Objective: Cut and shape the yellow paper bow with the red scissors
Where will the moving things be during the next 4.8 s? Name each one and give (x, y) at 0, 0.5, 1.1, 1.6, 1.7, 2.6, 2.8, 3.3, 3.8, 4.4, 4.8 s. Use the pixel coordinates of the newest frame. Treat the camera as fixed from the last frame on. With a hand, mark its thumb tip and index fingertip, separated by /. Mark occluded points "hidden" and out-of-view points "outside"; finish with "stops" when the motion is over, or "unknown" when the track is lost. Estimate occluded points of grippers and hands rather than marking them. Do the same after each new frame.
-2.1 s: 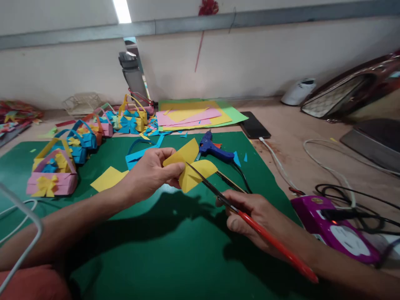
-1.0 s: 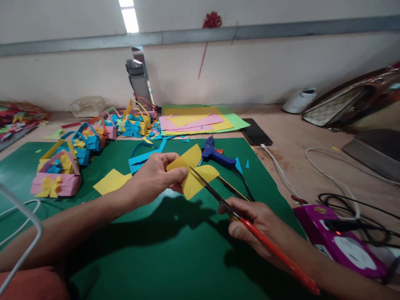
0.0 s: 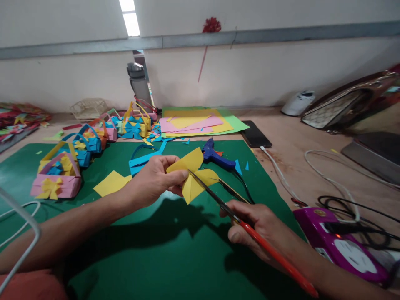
left hand: (191, 173)/(188, 174) (190, 178)/(189, 182) (189, 173)/(192, 173) (189, 171)/(191, 171) (189, 172)/(192, 172) (189, 172)/(192, 173) (190, 172)/(192, 174) stops
right hand: (222, 225)/(236, 229) (222, 229)/(235, 228) (228, 256)/(224, 225) (232, 241)/(222, 226) (232, 239)/(221, 224) (219, 225)/(220, 225) (219, 224)/(220, 225) (221, 224)/(220, 221) (222, 224)/(221, 220) (223, 227)/(225, 223) (222, 229)/(229, 226)

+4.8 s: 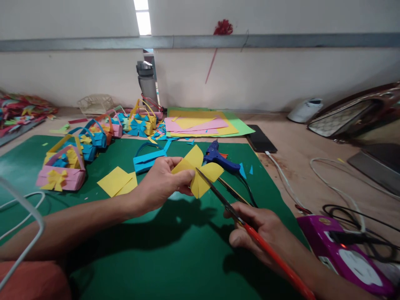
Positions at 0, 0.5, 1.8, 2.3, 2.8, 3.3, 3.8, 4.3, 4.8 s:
yellow paper bow: (196, 171) (196, 172) (198, 184) (204, 194) (201, 202) (197, 194) (204, 204) (203, 198) (202, 198)
red-handled scissors: (246, 226) (246, 226) (211, 224) (219, 237) stops
left hand: (196, 173)/(199, 177) (197, 175)/(195, 179) (200, 188)/(195, 189) (206, 198)/(203, 199) (210, 202)/(202, 206) (204, 192)/(199, 197) (207, 208)/(202, 207) (203, 199)/(205, 195) (205, 201)/(207, 197)
right hand: (226, 231)/(233, 229) (223, 233)/(231, 228) (212, 208)/(205, 201) (215, 205)/(208, 208) (217, 204)/(217, 215) (217, 199)/(211, 201) (219, 197)/(220, 203) (236, 186)/(221, 192) (212, 207)/(215, 214)

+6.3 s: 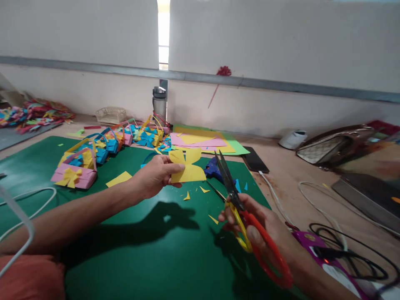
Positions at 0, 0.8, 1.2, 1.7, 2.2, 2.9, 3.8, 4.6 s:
yellow paper bow: (186, 166) (189, 175) (190, 178) (192, 179) stops
red-handled scissors: (244, 217) (245, 228) (243, 231) (242, 227) (242, 229) stops
left hand: (189, 167)/(184, 165) (190, 177)/(188, 175) (191, 180)/(191, 175) (197, 181)/(191, 176) (195, 181)/(193, 179) (197, 182)/(195, 180) stops
right hand: (242, 222)/(224, 201) (238, 234)/(220, 226) (227, 237)/(218, 229) (237, 234)/(217, 228) (234, 238)/(223, 236) (221, 242)/(228, 235) (227, 236)/(223, 235) (221, 235)/(229, 237)

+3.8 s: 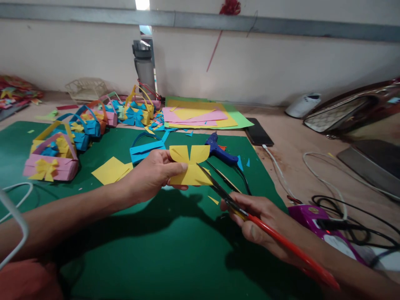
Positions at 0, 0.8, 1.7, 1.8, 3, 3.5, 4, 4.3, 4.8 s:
yellow paper bow: (190, 165) (190, 165) (190, 165) (190, 165) (187, 172) (187, 176) (184, 171) (185, 157) (186, 153)
red-handled scissors: (251, 217) (248, 218) (249, 216) (249, 216) (246, 215) (244, 215) (256, 212) (264, 210) (246, 217)
left hand: (195, 165)/(196, 162) (197, 166)/(196, 164) (193, 167)/(194, 167) (193, 167)/(194, 166) (185, 173)/(184, 172) (178, 178)/(182, 182) (178, 176)/(181, 179) (182, 163)/(183, 165) (188, 155)/(188, 156)
right hand: (231, 223)/(226, 218) (224, 221)/(233, 222) (232, 219)/(236, 222) (232, 218)/(237, 222) (223, 223)/(228, 217) (226, 225)/(227, 213) unknown

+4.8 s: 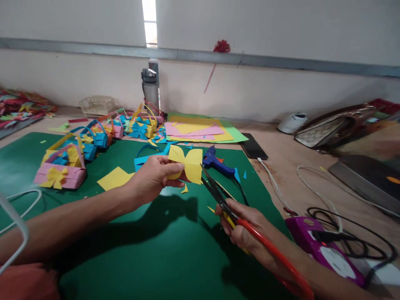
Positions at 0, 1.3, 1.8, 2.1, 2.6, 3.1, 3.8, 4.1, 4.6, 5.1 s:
red-handled scissors: (241, 223) (234, 221) stops
right hand: (230, 227)/(213, 215) (213, 223)/(212, 219) (214, 218)/(216, 221) (214, 218)/(215, 221) (213, 217)/(215, 220) (213, 216)/(215, 219) (213, 218)/(218, 222) (213, 220)/(220, 223) (217, 221)/(227, 224) (219, 224)/(227, 225)

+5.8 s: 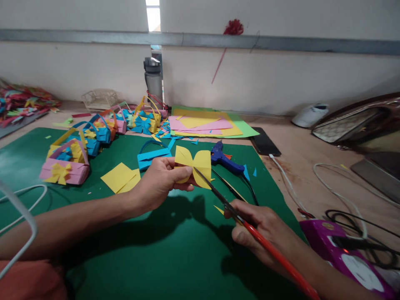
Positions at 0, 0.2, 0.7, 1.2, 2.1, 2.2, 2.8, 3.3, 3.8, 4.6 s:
yellow paper bow: (193, 167) (193, 167) (194, 167) (193, 166) (195, 190) (195, 194) stops
red-handled scissors: (246, 224) (246, 224) (246, 225) (245, 225) (283, 269) (289, 275) (263, 252) (262, 254) (260, 251) (260, 250)
left hand: (199, 168)/(196, 171) (199, 168)/(196, 171) (199, 168)/(196, 171) (200, 167)/(197, 170) (195, 193)/(192, 189) (196, 197)/(192, 194) stops

